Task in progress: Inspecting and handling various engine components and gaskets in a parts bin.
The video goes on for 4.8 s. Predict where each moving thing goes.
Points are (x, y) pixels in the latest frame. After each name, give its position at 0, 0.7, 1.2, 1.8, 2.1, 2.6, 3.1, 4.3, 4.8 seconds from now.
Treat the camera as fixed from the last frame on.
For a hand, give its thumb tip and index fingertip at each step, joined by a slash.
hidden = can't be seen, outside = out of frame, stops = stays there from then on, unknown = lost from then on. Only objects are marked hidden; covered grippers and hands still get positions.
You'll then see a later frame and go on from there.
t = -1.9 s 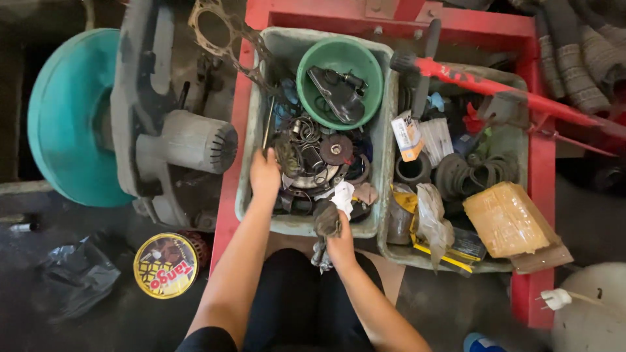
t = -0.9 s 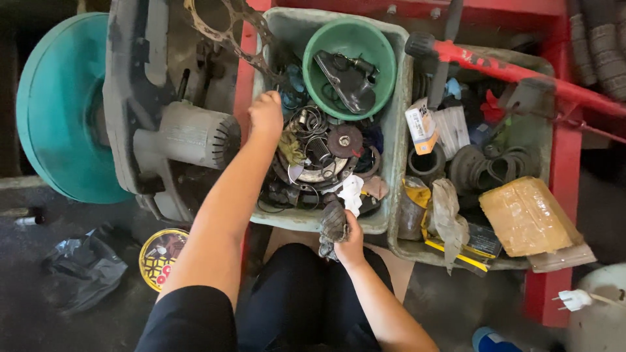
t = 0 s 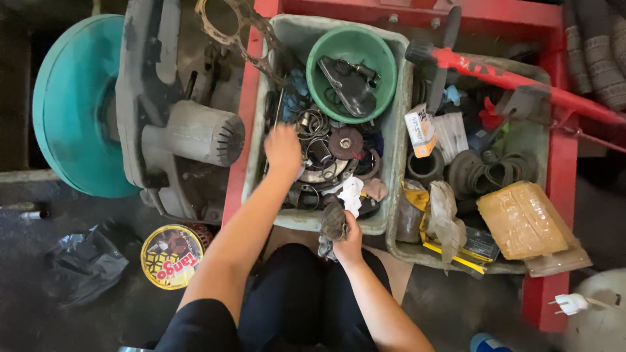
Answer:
long chrome wrench bar: (275, 125) (275, 125) (275, 125) (282, 110) (280, 109) (281, 107) hidden (286, 230) (250, 283)
dirty grey rag: (332, 226) (331, 223) (330, 223) (333, 228) (331, 229) (329, 226) (329, 223) (324, 222) (334, 259)
left hand: (291, 138)/(286, 128) (285, 147)/(272, 138) (287, 130)/(280, 120) (288, 132)/(286, 133) (288, 131)/(285, 132) (290, 132)/(289, 125) (288, 138)/(277, 122) (292, 198)/(286, 192) (279, 233)/(269, 216)

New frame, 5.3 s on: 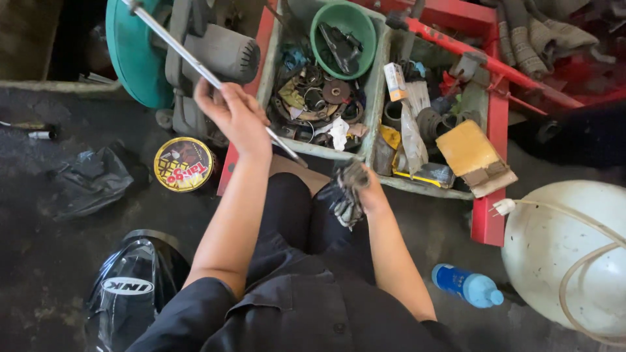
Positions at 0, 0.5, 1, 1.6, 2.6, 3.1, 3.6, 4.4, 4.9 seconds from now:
long chrome wrench bar: (215, 83) (255, 120) (298, 129) (343, 153) (360, 118) (356, 132) (343, 139) (352, 142) (343, 143)
dirty grey rag: (349, 192) (356, 144) (335, 174) (351, 140) (340, 140) (359, 124) (347, 124) (338, 159) (356, 120)
left hand: (227, 85)/(210, 74) (261, 139)/(255, 125) (295, 154)/(291, 138) (322, 177)/(315, 165) (320, 174)/(318, 182) (314, 183)/(308, 185) (309, 186)/(304, 205) (326, 180)/(322, 195) (313, 186)/(306, 191)
right hand: (350, 182)/(354, 163) (369, 115)/(365, 114) (364, 152)/(347, 144) (375, 116)/(368, 117) (358, 113)/(351, 122) (385, 89)/(384, 93) (378, 88)/(372, 93) (361, 135)/(359, 135) (371, 99)/(370, 98)

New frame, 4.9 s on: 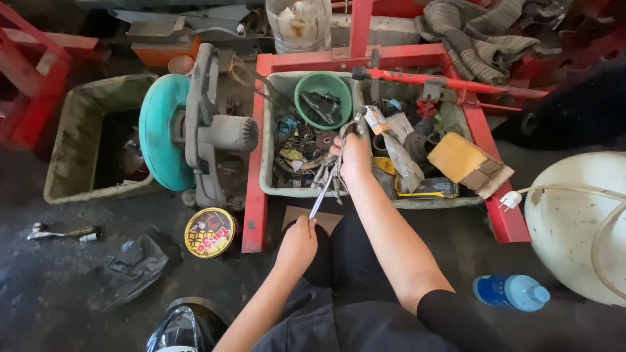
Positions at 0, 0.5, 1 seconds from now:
dirty grey rag: (337, 156) (334, 183) (321, 187)
left hand: (313, 221)/(308, 227) (323, 214)/(319, 227) (318, 212)/(321, 221)
right hand: (345, 136)/(343, 136) (353, 150)/(353, 153) (326, 159)/(328, 167)

